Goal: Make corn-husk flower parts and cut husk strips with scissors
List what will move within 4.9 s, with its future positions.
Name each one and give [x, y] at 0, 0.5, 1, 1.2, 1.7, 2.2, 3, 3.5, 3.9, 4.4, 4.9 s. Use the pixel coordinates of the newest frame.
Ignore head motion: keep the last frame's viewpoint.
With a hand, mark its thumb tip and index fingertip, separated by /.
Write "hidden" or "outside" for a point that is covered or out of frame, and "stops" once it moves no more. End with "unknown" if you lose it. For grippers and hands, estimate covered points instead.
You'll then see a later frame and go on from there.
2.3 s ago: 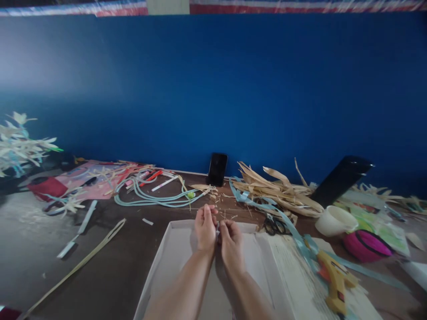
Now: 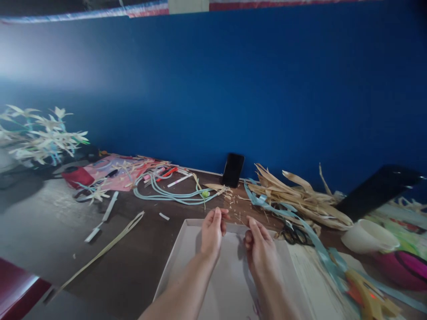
thin pale husk strip: [237, 216] [237, 213] [238, 213] [237, 214] [228, 221] [230, 222] [244, 225] [244, 226] [244, 231] [244, 232] [239, 234]
left hand: [219, 208]/[227, 212] [206, 206]/[208, 203] unknown

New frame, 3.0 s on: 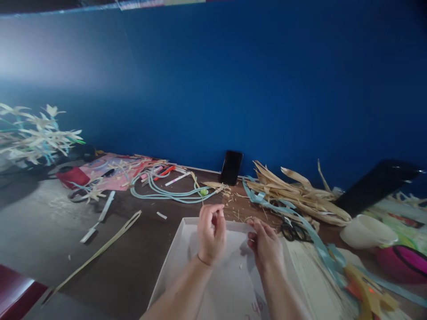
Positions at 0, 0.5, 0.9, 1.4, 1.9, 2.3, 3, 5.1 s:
thin pale husk strip: [242, 222] [242, 223] [242, 228] [242, 229] [238, 232] [238, 232] [241, 258] [241, 258]
left hand: [221, 212]/[224, 207] [222, 213]/[224, 207] [224, 214]/[227, 209] [224, 214]/[228, 210] [229, 217]/[234, 213] [233, 221]/[239, 219] [233, 224]/[236, 220] [241, 230]/[247, 228]
right hand: [253, 218]/[253, 219] [248, 223]/[251, 217] [246, 225]/[250, 222] [244, 225]/[248, 224] [232, 226]/[234, 224] [236, 225]/[237, 220] [238, 213]/[234, 209] unknown

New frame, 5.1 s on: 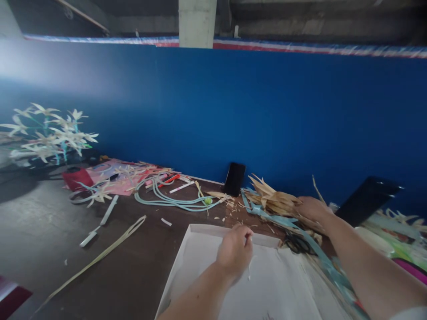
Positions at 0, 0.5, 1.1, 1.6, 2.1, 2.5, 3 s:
tapered corn husk piece: [218, 196] [218, 196] [218, 196] [219, 195] [226, 206] [232, 214] [247, 228]
left hand: [248, 239]/[254, 236] [249, 239]/[254, 238] [243, 235]/[249, 232] [243, 233]/[249, 231] [219, 204]/[222, 207] [232, 213]/[231, 216] [247, 221]/[240, 235]

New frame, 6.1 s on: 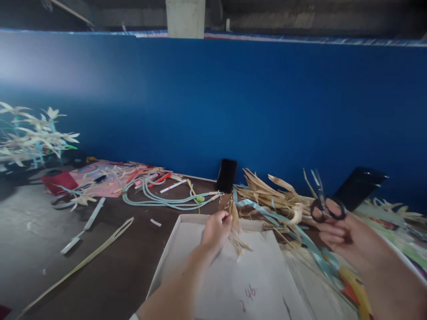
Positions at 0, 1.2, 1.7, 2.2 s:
black-handled scissors: [322, 201] [236, 241] [240, 237] [240, 236]
tapered corn husk piece: [234, 221] [213, 200] [224, 208] [226, 210]
left hand: [230, 216]/[231, 222] [216, 200]/[213, 202] [229, 209]/[226, 210] [232, 212]/[230, 213]
right hand: [324, 202]/[324, 207] [234, 241]/[231, 250] [233, 236]/[229, 237] [233, 237]/[229, 238]

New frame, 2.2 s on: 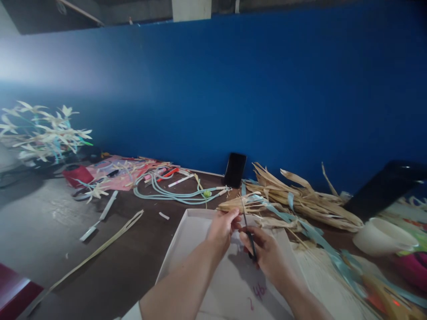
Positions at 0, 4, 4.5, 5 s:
black-handled scissors: [248, 233] hidden [255, 242] [270, 229]
tapered corn husk piece: [234, 205] [240, 212] [239, 211] [243, 210]
left hand: [240, 208]/[238, 209] [249, 216]/[244, 219] [246, 215]/[241, 219] [248, 219]/[244, 217]

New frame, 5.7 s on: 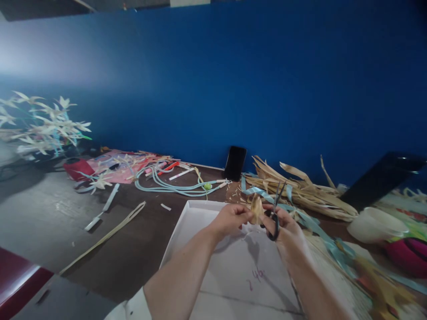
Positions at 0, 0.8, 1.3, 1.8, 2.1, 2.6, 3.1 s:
black-handled scissors: [274, 214] [271, 215] [271, 216] [270, 214] [261, 220] [251, 226] [251, 227]
tapered corn husk piece: [256, 211] [252, 212] [253, 212] [252, 207] [239, 195] [235, 191] [235, 191]
left hand: [256, 213]/[253, 220] [254, 209]/[250, 215] [249, 207]/[249, 214] [255, 211]/[248, 216] [242, 198]/[236, 202] [237, 194]/[233, 199] [236, 193]/[233, 198]
right hand: [258, 215]/[263, 207] [255, 218]/[260, 208] [255, 215]/[262, 208] [257, 212]/[260, 207] [252, 216]/[248, 211] [242, 224]/[238, 221] [241, 225]/[238, 221]

